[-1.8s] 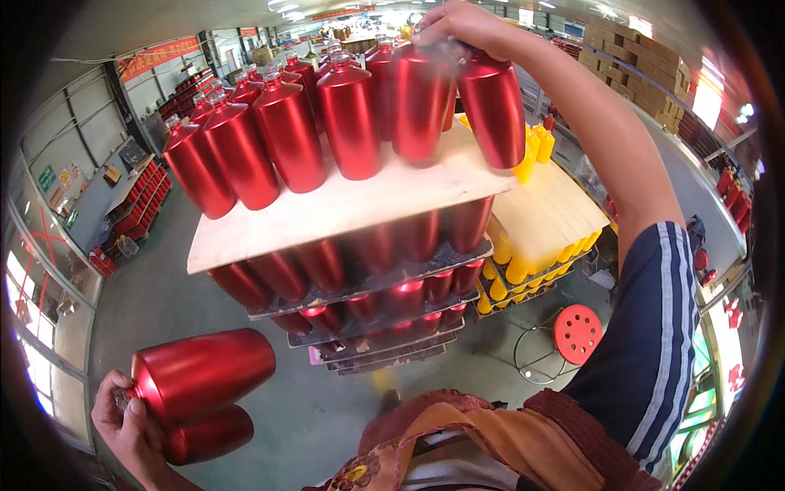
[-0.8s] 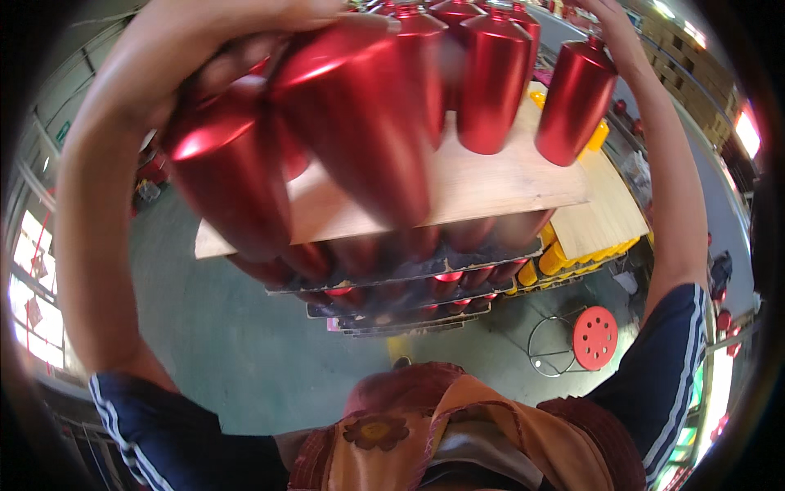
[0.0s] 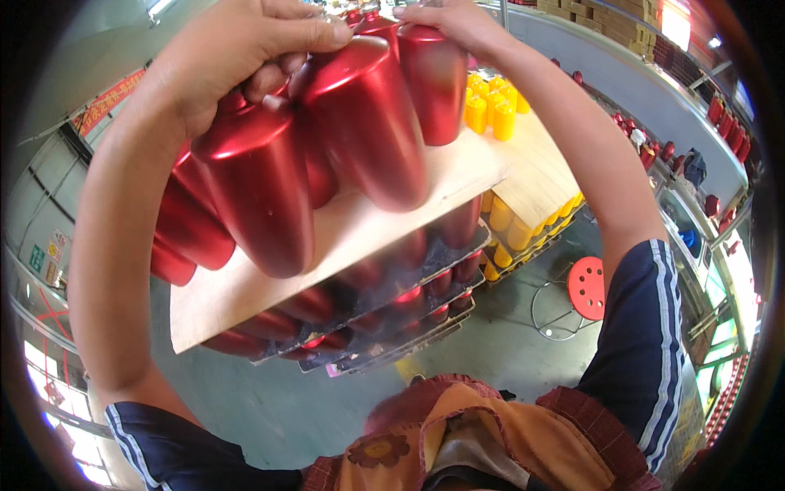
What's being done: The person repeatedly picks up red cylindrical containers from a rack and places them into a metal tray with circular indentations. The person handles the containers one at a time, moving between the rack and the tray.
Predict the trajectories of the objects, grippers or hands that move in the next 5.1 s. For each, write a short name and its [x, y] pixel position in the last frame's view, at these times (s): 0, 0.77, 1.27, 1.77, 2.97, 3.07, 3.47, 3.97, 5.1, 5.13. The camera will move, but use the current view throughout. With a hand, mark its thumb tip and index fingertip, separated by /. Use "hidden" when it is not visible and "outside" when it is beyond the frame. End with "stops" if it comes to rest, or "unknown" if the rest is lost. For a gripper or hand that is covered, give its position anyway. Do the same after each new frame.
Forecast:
tall red bottle: [365, 120] [430, 108] [434, 102] hidden hidden hidden hidden hidden hidden hidden
tall red bottle: [258, 184] [337, 150] [359, 141] hidden hidden hidden hidden hidden hidden hidden
left hand: [334, 32]/[331, 40] [430, 22]/[412, 30] [381, 10]/[367, 10] [386, 202]/[384, 179] [713, 277]/[709, 281] [717, 275]/[712, 279] [727, 275]/[723, 279] unknown
right hand: [392, 14]/[401, 26] [441, 100]/[456, 53] [424, 147]/[451, 79] [597, 249]/[620, 226] [662, 419]/[655, 423] [662, 434]/[655, 438] unknown

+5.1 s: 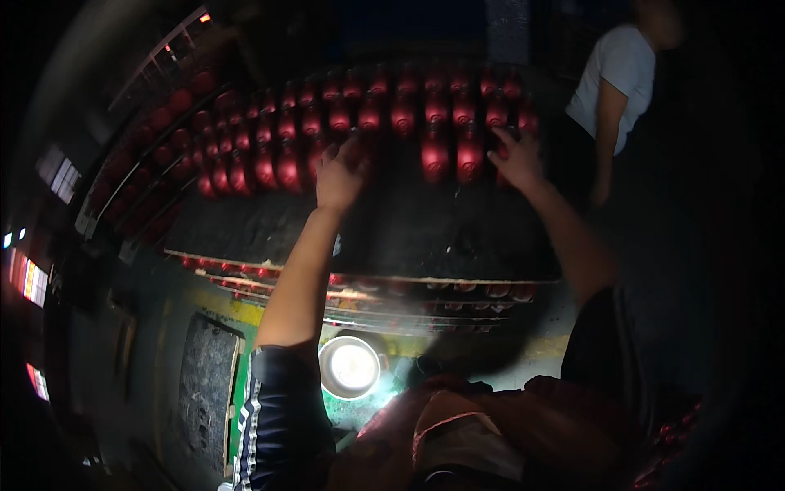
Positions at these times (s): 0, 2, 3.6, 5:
round flat red bottle: [355, 156] [356, 463] outside hidden
round flat red bottle: [502, 157] [379, 372] outside hidden
left hand: [364, 165]/[350, 137] [338, 478]/[335, 460] outside [436, 180]/[430, 147]
right hand: [493, 155]/[497, 125] [374, 359]/[359, 379] outside [469, 161]/[467, 132]

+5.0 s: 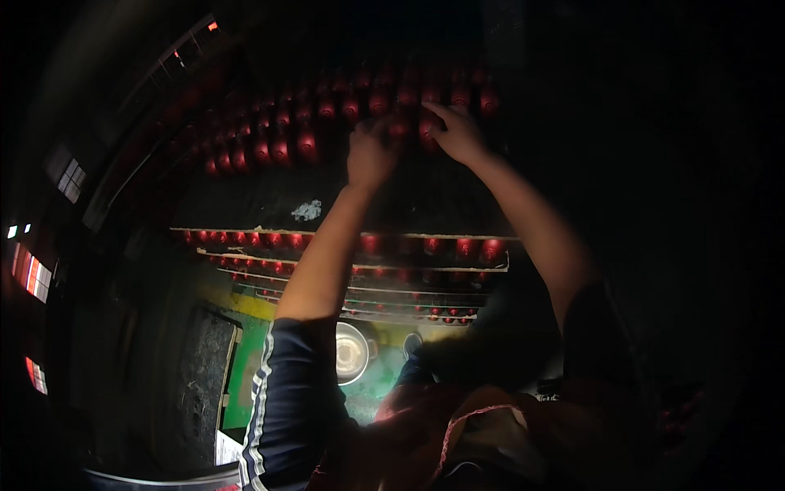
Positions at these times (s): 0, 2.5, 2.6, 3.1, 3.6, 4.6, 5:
round flat red bottle: [397, 129] outside outside outside outside hidden hidden
round flat red bottle: [429, 130] [359, 459] outside outside outside hidden hidden
left hand: [396, 146]/[391, 118] outside outside outside outside [340, 181]/[338, 151] [390, 110]/[383, 91]
right hand: [428, 130]/[425, 105] [339, 444]/[333, 454] [319, 481]/[313, 486] outside outside [491, 130]/[494, 103] [483, 117]/[487, 93]

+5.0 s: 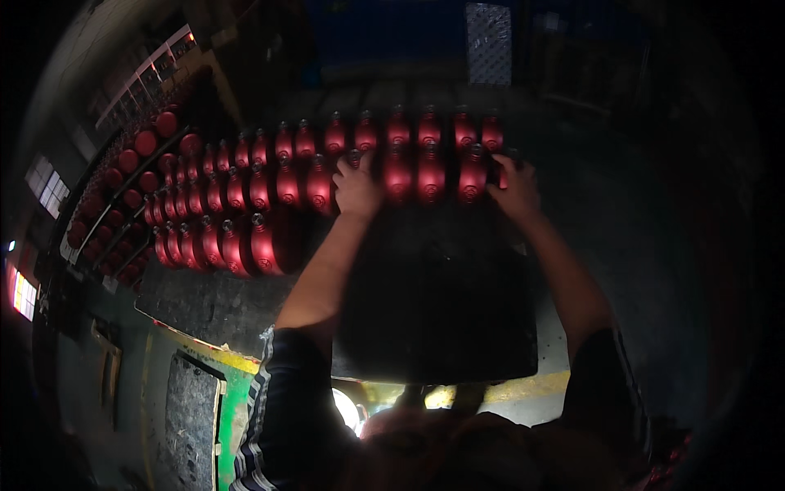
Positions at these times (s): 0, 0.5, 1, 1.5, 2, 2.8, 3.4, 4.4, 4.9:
round flat red bottle: [357, 169] [348, 280] [252, 437] [229, 442] outside hidden hidden hidden hidden
round flat red bottle: [505, 174] [528, 231] [287, 404] [248, 403] [316, 461] hidden outside hidden hidden
round flat red bottle: [320, 184] [320, 184] hidden hidden hidden hidden hidden [319, 177] [336, 177]
left hand: [379, 179]/[369, 152] [349, 282]/[320, 251] [253, 447]/[262, 426] [231, 444]/[240, 424] outside unknown
right hand: [491, 187]/[498, 156] [546, 231]/[555, 195] [300, 379]/[271, 399] [256, 388]/[240, 401] [308, 444]/[303, 457] unknown

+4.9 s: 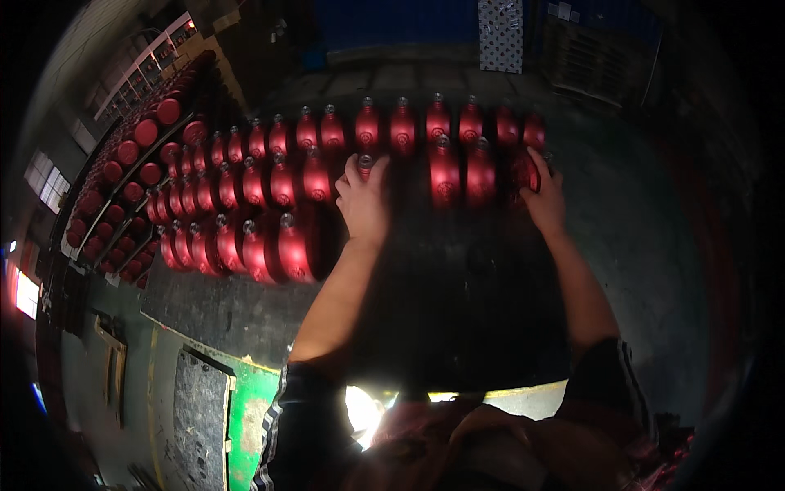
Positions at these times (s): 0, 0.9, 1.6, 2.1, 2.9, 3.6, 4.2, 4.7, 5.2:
round flat red bottle: [365, 179] [285, 442] [275, 461] outside outside hidden hidden hidden hidden
round flat red bottle: [525, 176] [318, 413] [289, 411] outside outside hidden hidden hidden hidden
round flat red bottle: [444, 173] [444, 173] [444, 173] [444, 173] [444, 173] [444, 173] [425, 224] [273, 443] [258, 462]
round flat red bottle: [480, 173] hidden hidden hidden hidden [481, 178] [523, 209] [325, 445] [285, 443]
left hand: [384, 193]/[381, 158] [274, 455]/[282, 432] [270, 469]/[272, 448] outside outside [404, 255]/[397, 219] [418, 233]/[404, 191] [280, 465]/[294, 442] [255, 464]/[262, 444]
right hand: [525, 191]/[531, 153] [328, 401]/[310, 410] [293, 403]/[274, 421] outside outside [453, 158]/[459, 123] [528, 200]/[542, 167] [340, 423]/[317, 420] [299, 412]/[274, 422]

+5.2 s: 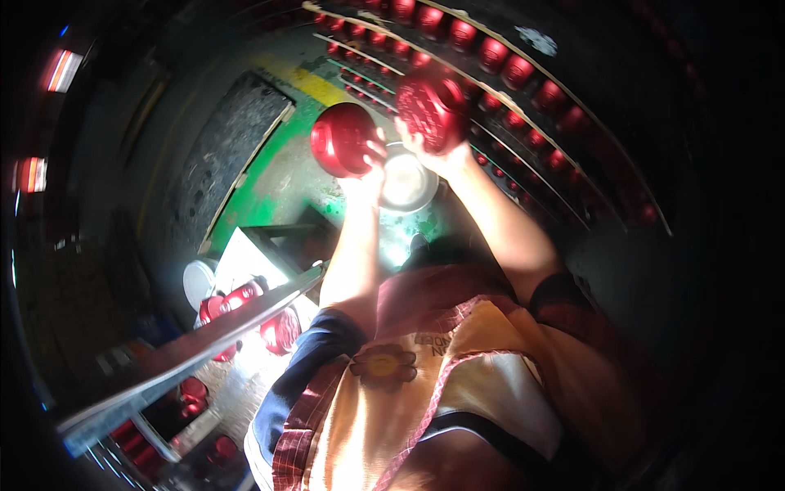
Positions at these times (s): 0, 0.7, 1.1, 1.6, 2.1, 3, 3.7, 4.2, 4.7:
round flat red bottle: [345, 140] [319, 415] [253, 414] [256, 402] [258, 411] stops
round flat red bottle: [432, 110] [364, 348] [260, 405] [262, 382] [273, 389] stops
round flat red bottle: hidden hidden hidden hidden hidden outside [464, 20] [356, 127] [349, 150]
round flat red bottle: hidden hidden hidden hidden hidden outside [599, 24] [424, 67] [414, 102]
left hand: [329, 149]/[362, 124] [305, 420]/[296, 406] [261, 404]/[246, 408] [270, 388]/[253, 391] [348, 330]/[336, 323] outside [428, 29]/[401, 16] [340, 140]/[359, 119] [338, 156]/[356, 135]
right hand: [454, 97]/[412, 96] [370, 313]/[350, 306] [276, 393]/[257, 392] [282, 373]/[262, 375] [383, 313]/[360, 307] outside [621, 40]/[605, 23] [433, 71]/[409, 76] [430, 104]/[404, 111]

